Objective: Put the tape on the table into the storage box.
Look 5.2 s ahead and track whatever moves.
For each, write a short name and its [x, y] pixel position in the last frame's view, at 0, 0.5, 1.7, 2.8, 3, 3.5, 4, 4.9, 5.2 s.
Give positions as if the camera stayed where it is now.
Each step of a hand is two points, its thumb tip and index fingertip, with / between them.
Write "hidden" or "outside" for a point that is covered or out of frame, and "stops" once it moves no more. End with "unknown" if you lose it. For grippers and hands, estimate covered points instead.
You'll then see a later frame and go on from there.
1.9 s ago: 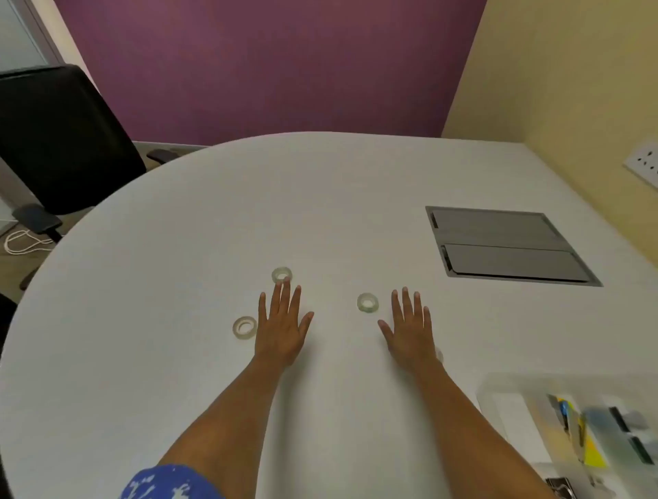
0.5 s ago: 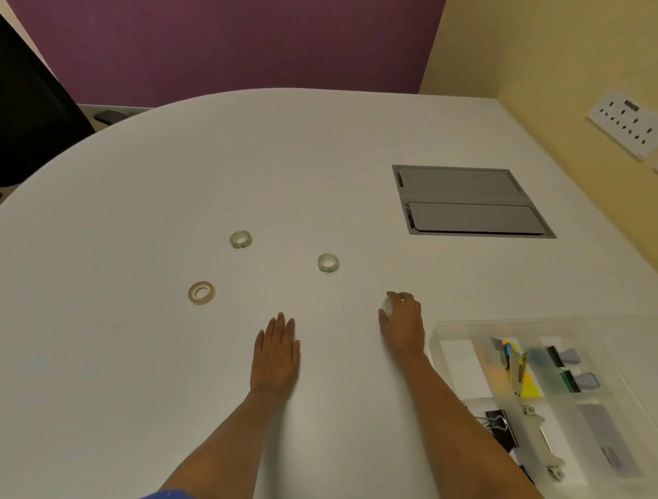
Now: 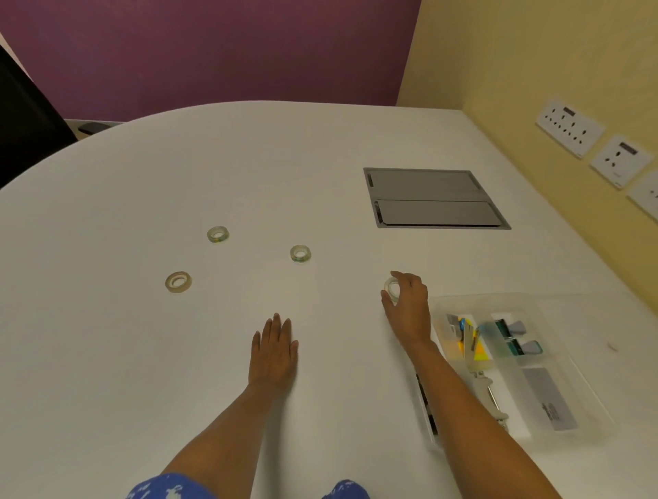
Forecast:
clear tape roll: [394, 289] [422, 326] [418, 325] [422, 325] [422, 325] [422, 325] [422, 325] hidden hidden
clear tape roll: [300, 253] [300, 253] [300, 253] [300, 253] [300, 253] [300, 253] [348, 266] [419, 324] [418, 324]
left hand: [293, 338]/[286, 316] [301, 346]/[294, 323] [299, 338]/[293, 315] [290, 299]/[283, 279] [289, 291]/[281, 271] [288, 288]/[281, 268] [286, 313]/[279, 290] [291, 332]/[283, 309] [291, 333]/[282, 309]
right hand: [387, 293]/[396, 273] [413, 328]/[421, 310] [418, 328]/[417, 310] [310, 259]/[313, 243] [298, 258]/[304, 238] [297, 257]/[300, 240] [344, 272]/[351, 251] [416, 333]/[421, 311] [416, 328]/[420, 308]

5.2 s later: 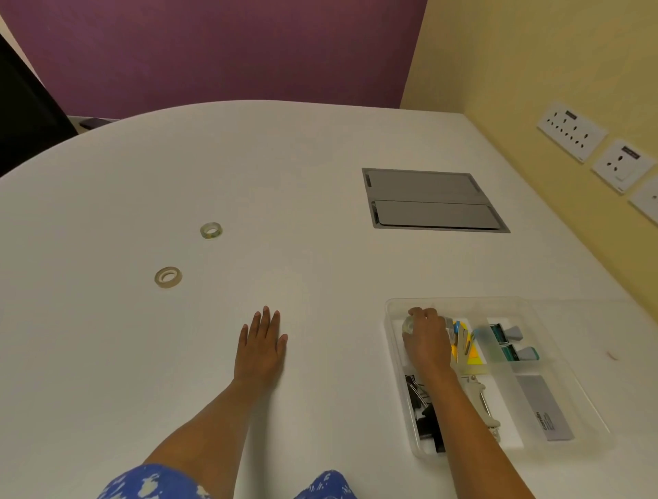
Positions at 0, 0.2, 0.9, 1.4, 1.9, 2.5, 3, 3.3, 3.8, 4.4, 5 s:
clear tape roll: [211, 230] [211, 230] [211, 230] [211, 230] [211, 230] [221, 226] [285, 253] [333, 290] [406, 316] [402, 324] [408, 327]
left hand: [280, 332]/[272, 307] [279, 332]/[271, 307] [248, 297]/[241, 276] [242, 274]/[233, 255] [244, 271]/[232, 251] [242, 270]/[232, 251] [258, 314]/[244, 291] [271, 349]/[257, 321] [282, 385]/[266, 353] [281, 388]/[267, 355] [267, 384]/[256, 352]
right hand: [409, 331]/[413, 310] [407, 318]/[411, 300] [299, 256]/[302, 242] [253, 243]/[255, 230] [208, 237]/[210, 214] [218, 231]/[221, 211] [282, 263]/[289, 240] [329, 299]/[336, 275] [400, 331]/[412, 303] [405, 334]/[401, 307] [366, 303]/[363, 284]

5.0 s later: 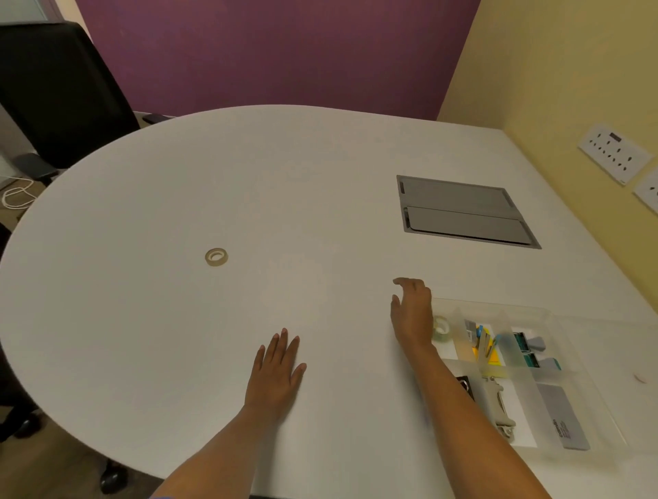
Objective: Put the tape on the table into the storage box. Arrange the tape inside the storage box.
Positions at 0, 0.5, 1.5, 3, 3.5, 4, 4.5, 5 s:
tan tape roll: [216, 257] [216, 257] [216, 258] [429, 308] [430, 335] [428, 346] stops
left hand: [298, 359]/[291, 330] [232, 323]/[227, 299] [205, 300]/[208, 284] [339, 362]/[331, 333] [357, 373]/[348, 344] [368, 339]/[366, 324] [429, 311]/[427, 305] [426, 314]/[432, 303]
right hand: [395, 296]/[393, 279] [290, 266]/[291, 251] [207, 262]/[212, 245] [427, 317]/[430, 295] [428, 341]/[431, 320] [450, 315]/[446, 307] [456, 319]/[443, 307] [452, 318]/[438, 306]

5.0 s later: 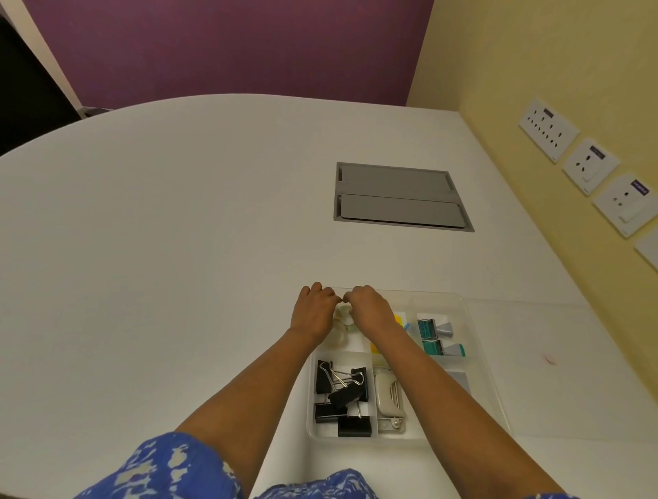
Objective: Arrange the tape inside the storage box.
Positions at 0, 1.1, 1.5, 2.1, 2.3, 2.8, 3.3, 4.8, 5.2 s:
clear tape roll: [345, 312] [352, 304] [358, 298] [358, 308] [355, 311] [356, 310] [355, 306] hidden hidden
tan tape roll: [337, 335] [337, 335] [339, 343] [343, 341] [343, 341] [343, 341] [343, 341] [353, 317] [361, 308]
left hand: [330, 305]/[340, 293] [335, 305]/[335, 303] [350, 343]/[342, 331] [331, 318]/[332, 310] [333, 319]/[328, 310] [331, 305]/[336, 299] [336, 296]/[342, 294] [330, 294]/[328, 291] [329, 311]/[332, 312]
right hand: [360, 307]/[349, 295] [361, 295]/[359, 287] [365, 289]/[365, 281] [366, 298]/[360, 292] [366, 302]/[358, 296] [371, 301]/[361, 293] [368, 296]/[358, 286] [370, 301]/[360, 297] [379, 294]/[366, 290]

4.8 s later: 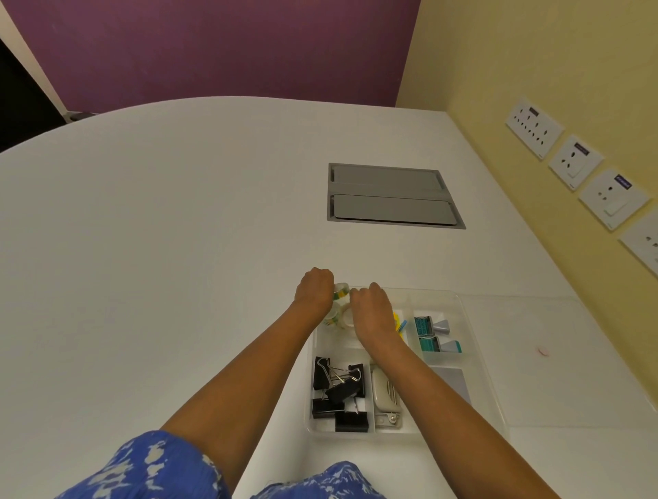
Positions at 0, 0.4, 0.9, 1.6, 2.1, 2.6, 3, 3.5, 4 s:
tan tape roll: [350, 316] [357, 306] [352, 315] [350, 332] [350, 341] stops
left hand: [326, 293]/[324, 290] [326, 311]/[329, 312] [326, 318]/[325, 320] [329, 314]/[321, 314] [328, 313]/[321, 313] [325, 308]/[322, 311] [326, 313]/[320, 315] [323, 312]/[323, 313] [332, 314]/[326, 310]
right hand: [366, 299]/[356, 295] [375, 292]/[362, 288] [365, 298]/[356, 291] [358, 314]/[351, 308] [359, 313]/[353, 310] [353, 312]/[351, 302] [349, 313]/[349, 310] [348, 323]/[345, 313] [350, 311]/[348, 301]

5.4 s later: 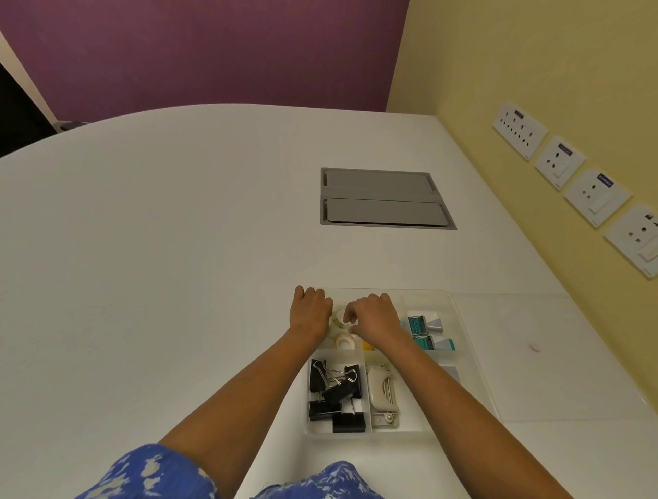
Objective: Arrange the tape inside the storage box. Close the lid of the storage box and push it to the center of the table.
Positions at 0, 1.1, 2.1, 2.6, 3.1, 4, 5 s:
clear plastic box lid: [534, 352] [534, 352] [534, 352] [534, 352] [534, 352] [534, 352] [572, 332]
left hand: [325, 317]/[324, 304] [321, 317]/[321, 314] [326, 310]/[329, 305] [316, 308]/[319, 305] [354, 319]/[355, 311] [501, 336]/[469, 317] [538, 262]/[531, 260]
right hand: [349, 325]/[344, 317] [351, 312]/[344, 305] [350, 309]/[341, 300] [360, 308]/[357, 295] [395, 323]/[393, 311] [587, 344]/[598, 327] [611, 329]/[603, 328]

